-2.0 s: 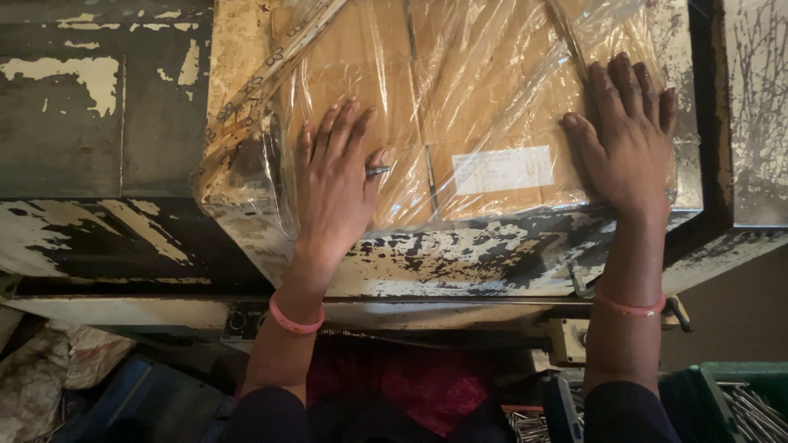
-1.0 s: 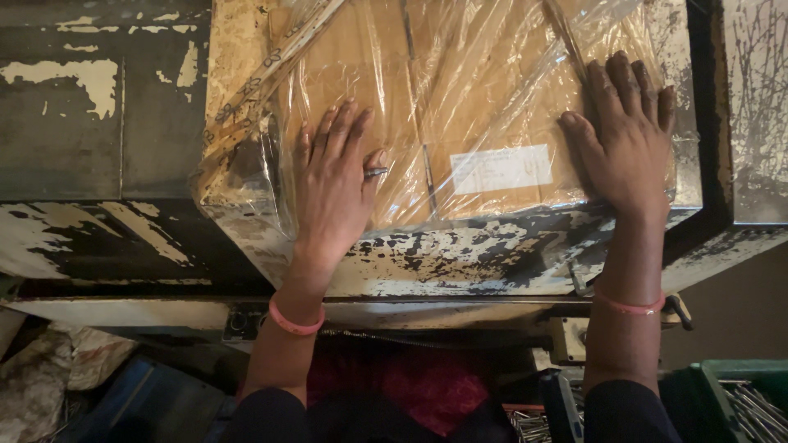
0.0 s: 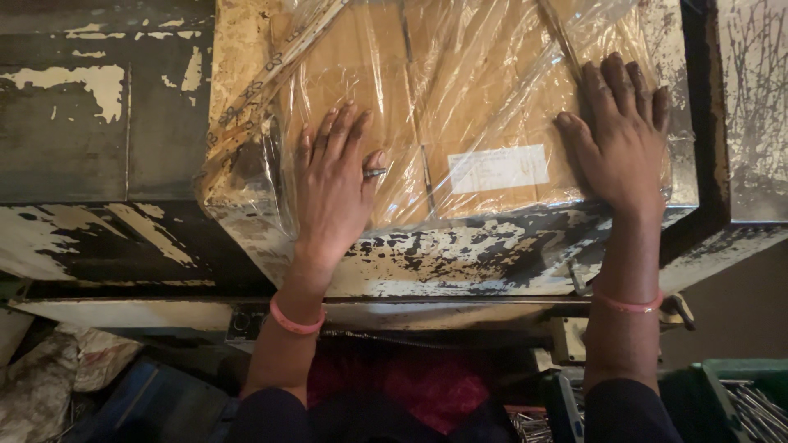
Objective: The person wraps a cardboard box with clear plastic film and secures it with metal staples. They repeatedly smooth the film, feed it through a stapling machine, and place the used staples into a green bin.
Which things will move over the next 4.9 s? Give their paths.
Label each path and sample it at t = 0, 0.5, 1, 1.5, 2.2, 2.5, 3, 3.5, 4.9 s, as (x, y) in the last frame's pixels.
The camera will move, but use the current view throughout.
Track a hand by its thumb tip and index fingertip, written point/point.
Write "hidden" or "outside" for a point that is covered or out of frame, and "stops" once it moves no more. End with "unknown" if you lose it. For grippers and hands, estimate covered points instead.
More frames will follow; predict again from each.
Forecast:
sliding machine door with plastic-wrapped cardboard cover: (440, 154) (440, 154) (440, 154) (440, 154) (430, 176) (420, 173) (345, 189) (88, 186) (89, 138)
steel pin: (373, 174) (371, 174) (369, 173) (364, 185) (593, 287) (695, 332) (741, 362) (515, 266) (424, 92)
left hand: (376, 155)/(361, 114) (374, 158)/(359, 116) (371, 162)/(357, 117) (369, 178)/(358, 127) (640, 317)/(628, 267) (656, 286)/(649, 294) (591, 273)/(585, 301) (353, 265)/(360, 292) (347, 281)/(354, 303)
right hand: (566, 113)/(593, 63) (565, 115)/(590, 65) (564, 117)/(592, 66) (569, 150)/(608, 94) (615, 325)/(613, 317) (713, 335)/(684, 320) (779, 366)/(730, 353) (507, 259)/(494, 257) (451, 54)/(425, 56)

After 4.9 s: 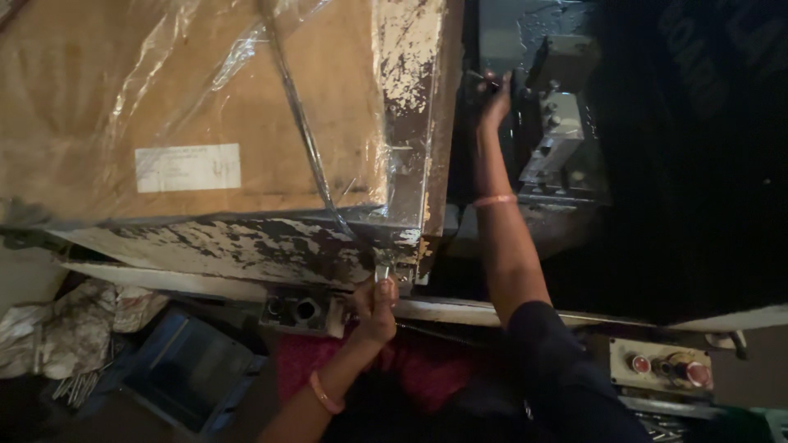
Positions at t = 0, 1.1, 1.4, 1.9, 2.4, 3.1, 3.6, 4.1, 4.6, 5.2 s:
sliding machine door with plastic-wrapped cardboard cover: (135, 141) (123, 146) (123, 146) (123, 146) (123, 146) (228, 188) (456, 243) (589, 277) (587, 262) (587, 262)
left hand: (384, 279)/(388, 299) (283, 303)/(278, 304) (277, 288)/(289, 308) (283, 299)/(271, 296) (370, 308)/(354, 277) (409, 318)/(354, 280) (581, 404)/(530, 326) (718, 414)/(697, 334) (639, 414)/(693, 405) (604, 401)/(655, 389)
right hand: (521, 36)/(490, 37) (470, 41)/(463, 31) (454, 51)/(438, 62) (455, 40)/(440, 56) (485, 72)/(452, 114) (514, 270)/(515, 263) outside outside outside outside/(677, 423)

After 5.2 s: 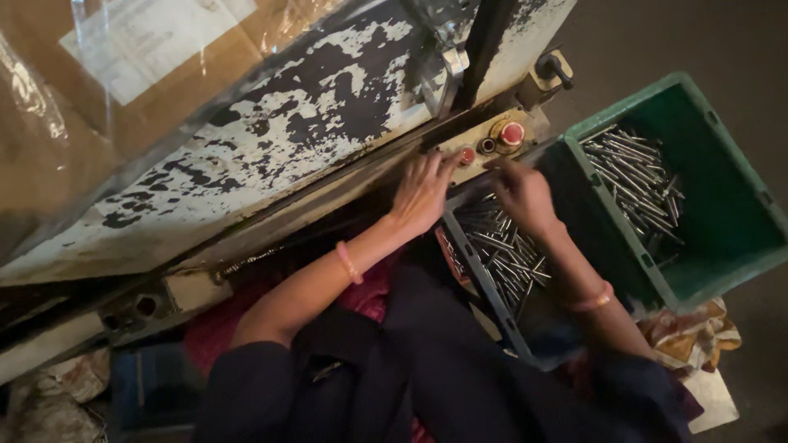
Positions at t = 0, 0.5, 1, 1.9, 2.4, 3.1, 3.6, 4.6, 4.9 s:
steel pin: (495, 164) (468, 170) (416, 126) outside outside outside outside outside (13, 6)
left hand: (434, 184)/(460, 149) (210, 195)/(184, 172) (50, 86)/outside (69, 55)/outside (70, 51)/outside (69, 51)/outside (135, 41)/outside outside (33, 28)/outside
right hand: (495, 181)/(491, 165) (478, 170)/(468, 159) (397, 0)/outside outside outside outside outside (77, 0)/outside outside

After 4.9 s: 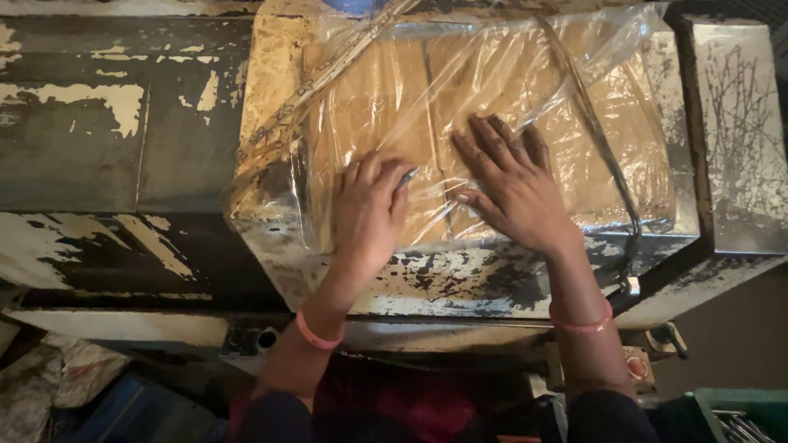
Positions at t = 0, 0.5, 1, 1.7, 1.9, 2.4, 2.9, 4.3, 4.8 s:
sliding machine door with plastic-wrapped cardboard cover: (457, 167) (457, 167) (457, 167) (457, 167) (457, 167) (457, 167) (457, 167) (442, 186) (460, 193)
steel pin: (408, 176) (415, 177) (415, 179) (414, 177) (414, 177) (415, 178) (414, 179) (764, 321) (659, 307)
left hand: (405, 186)/(407, 167) (409, 181)/(405, 142) (408, 180)/(402, 143) (408, 184)/(402, 144) (409, 184)/(401, 145) (410, 187)/(400, 145) (406, 187)/(398, 145) (647, 323)/(637, 309) (695, 280)/(655, 318)
right hand: (459, 193)/(457, 131) (455, 194)/(459, 129) (456, 193)/(459, 129) (454, 192)/(457, 130) (455, 192)/(455, 131) (457, 194)/(459, 130) (455, 194)/(461, 130) (726, 314)/(726, 311) (740, 335)/(744, 338)

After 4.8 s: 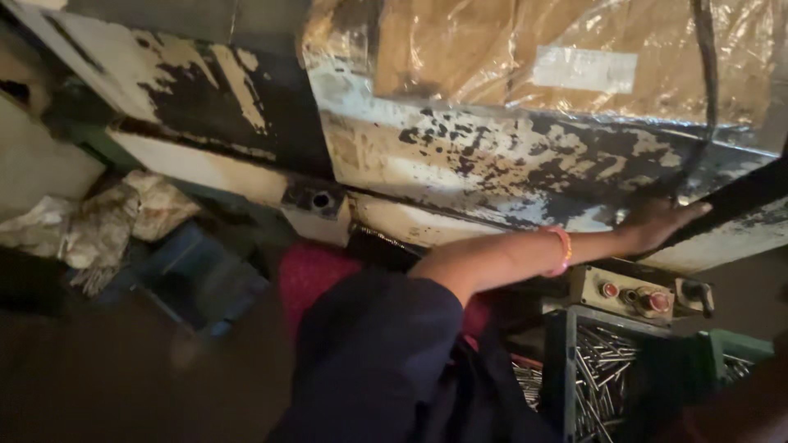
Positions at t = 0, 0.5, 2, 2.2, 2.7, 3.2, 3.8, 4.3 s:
sliding machine door with plastic-wrapped cardboard cover: (527, 68) (294, 7) outside outside outside outside stops
steel pin: (688, 214) (607, 194) (504, 1) outside (501, 2) hidden hidden hidden
left hand: (737, 194)/(680, 229) (489, 151)/(486, 174) (400, 181)/(399, 194) (398, 182)/(395, 197) (395, 180)/(390, 197) (305, 176)/(303, 172) (292, 183)/(286, 184) (297, 187)/(293, 191)
right hand: (761, 272)/(763, 277) (604, 189)/(596, 187) outside outside outside outside outside outside

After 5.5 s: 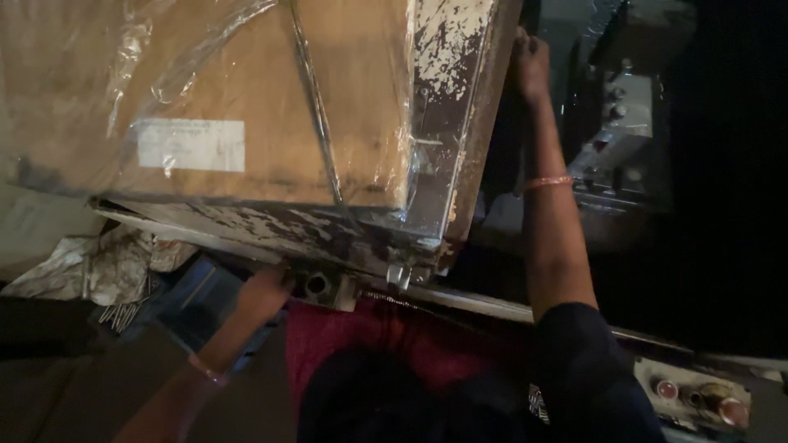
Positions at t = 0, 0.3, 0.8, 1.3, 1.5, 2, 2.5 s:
sliding machine door with plastic-wrapped cardboard cover: (138, 114) (138, 114) (124, 159) (182, 219) (365, 244) (618, 367) (712, 427)
steel pin: hidden (532, 59) (540, 207) (597, 301) (652, 365) outside hidden
left hand: (299, 274)/(292, 254) (297, 276)/(288, 250) (413, 298)/(404, 268) (441, 331)/(400, 281) (470, 374)/(432, 312) outside/(626, 369) outside/(711, 382)
right hand: outside/(501, 18) (515, 23)/(498, 41) (537, 187)/(513, 158) (585, 278)/(568, 265) (598, 339)/(586, 326) outside outside

